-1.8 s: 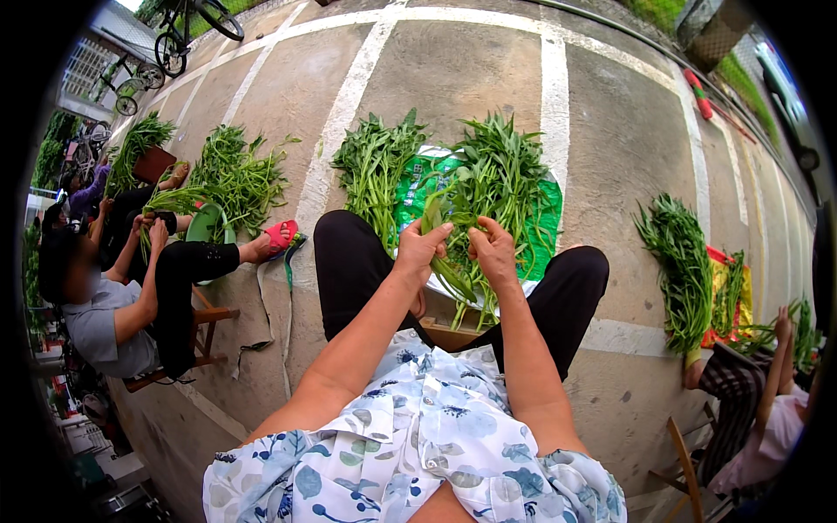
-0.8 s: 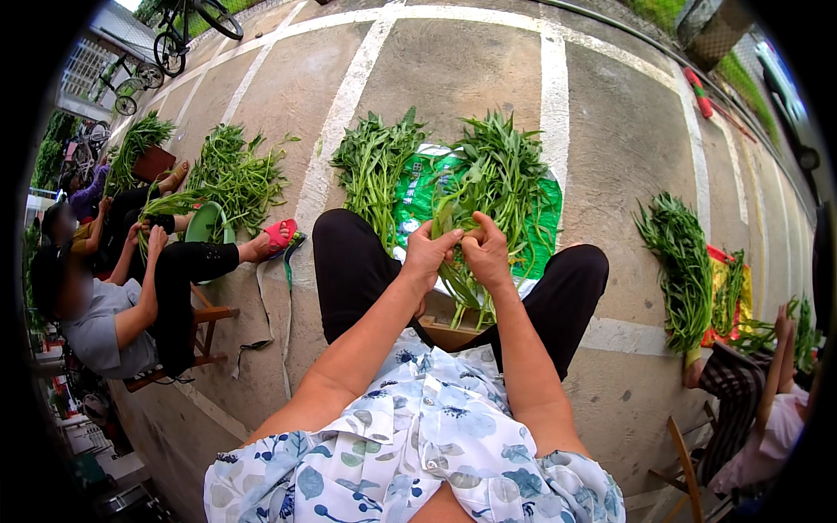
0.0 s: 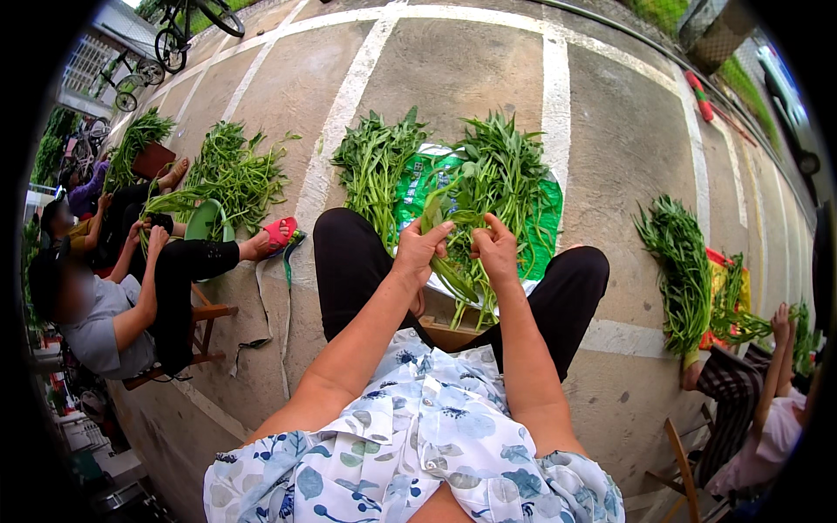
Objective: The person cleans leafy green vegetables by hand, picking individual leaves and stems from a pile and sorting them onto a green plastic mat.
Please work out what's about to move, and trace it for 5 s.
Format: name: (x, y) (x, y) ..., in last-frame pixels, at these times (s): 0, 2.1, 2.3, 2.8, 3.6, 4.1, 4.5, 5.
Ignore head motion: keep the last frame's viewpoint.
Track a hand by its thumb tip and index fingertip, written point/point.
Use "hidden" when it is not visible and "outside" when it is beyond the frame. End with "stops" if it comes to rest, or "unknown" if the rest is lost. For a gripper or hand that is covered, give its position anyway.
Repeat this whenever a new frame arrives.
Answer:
right hand: (475, 230)/(482, 216) (461, 235)/(463, 227) (465, 231)/(465, 225) (458, 236)/(449, 233) (458, 232)/(464, 218) (463, 236)/(467, 215) (470, 236)/(480, 214) (470, 228)/(477, 217)

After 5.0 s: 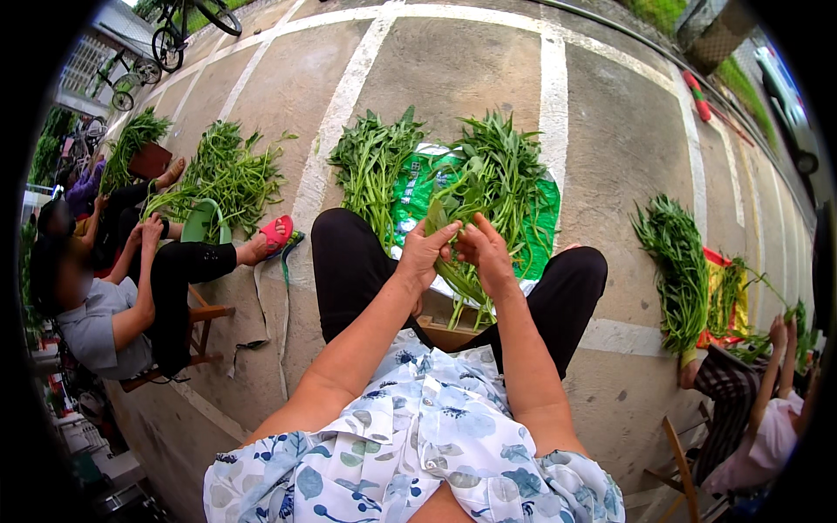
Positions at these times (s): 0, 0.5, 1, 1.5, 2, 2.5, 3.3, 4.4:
left hand: (455, 225)/(452, 221) (459, 228)/(458, 225) (455, 223)/(451, 218) (457, 224)/(452, 220) (460, 228)/(455, 222) (451, 237)/(447, 229) (452, 237)/(448, 232) (457, 244)/(455, 239)
right hand: (469, 228)/(475, 217) (467, 235)/(474, 215) (469, 230)/(480, 212) (464, 233)/(471, 215) (468, 230)/(472, 214) (460, 238)/(466, 219) (460, 250)/(469, 228) (461, 251)/(462, 229)

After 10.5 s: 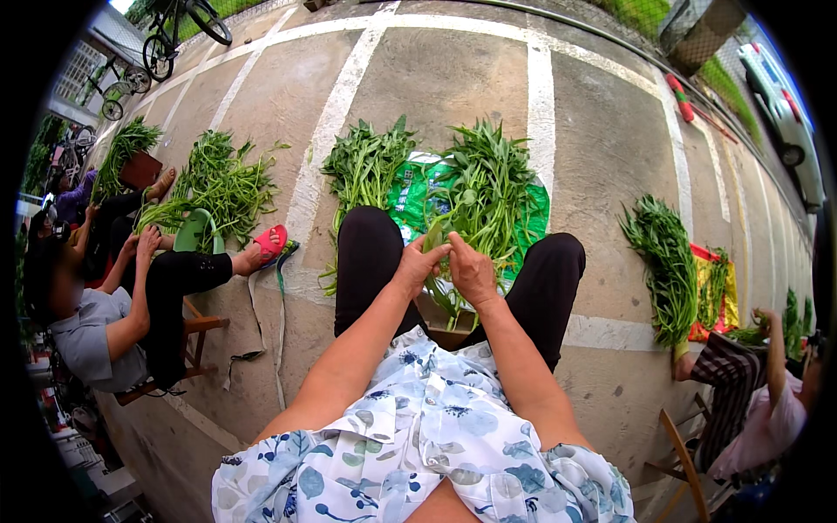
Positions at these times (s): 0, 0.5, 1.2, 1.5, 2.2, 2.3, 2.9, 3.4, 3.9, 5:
right hand: (455, 252)/(453, 234) (453, 256)/(456, 232) (453, 251)/(462, 234) (457, 248)/(467, 230) (466, 243)/(474, 235) (475, 242)/(486, 232) (465, 246)/(478, 231) (462, 245)/(470, 234) (445, 255)/(437, 256) (452, 258)/(453, 253)

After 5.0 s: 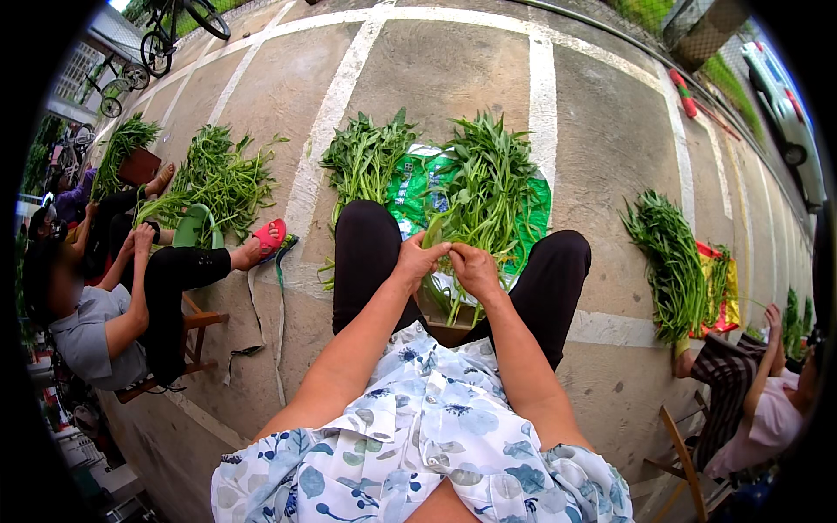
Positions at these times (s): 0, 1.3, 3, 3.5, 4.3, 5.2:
right hand: (453, 253)/(453, 247) (455, 251)/(454, 234) (453, 251)/(453, 231) (454, 250)/(456, 229) (462, 244)/(471, 227) (461, 239)/(458, 248)

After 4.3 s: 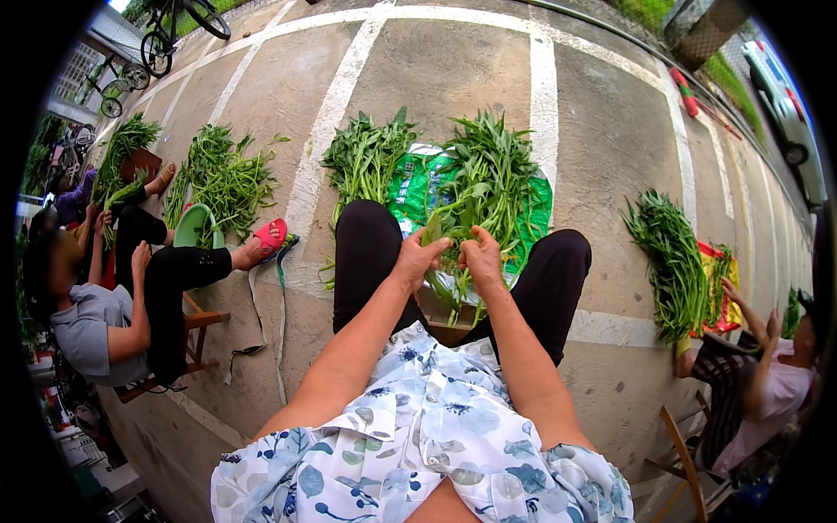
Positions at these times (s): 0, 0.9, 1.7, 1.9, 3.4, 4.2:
right hand: (463, 244)/(471, 227) (461, 239)/(458, 248) (453, 254)/(457, 238) (457, 255)/(463, 238) (447, 253)/(455, 227) (454, 243)/(459, 231)

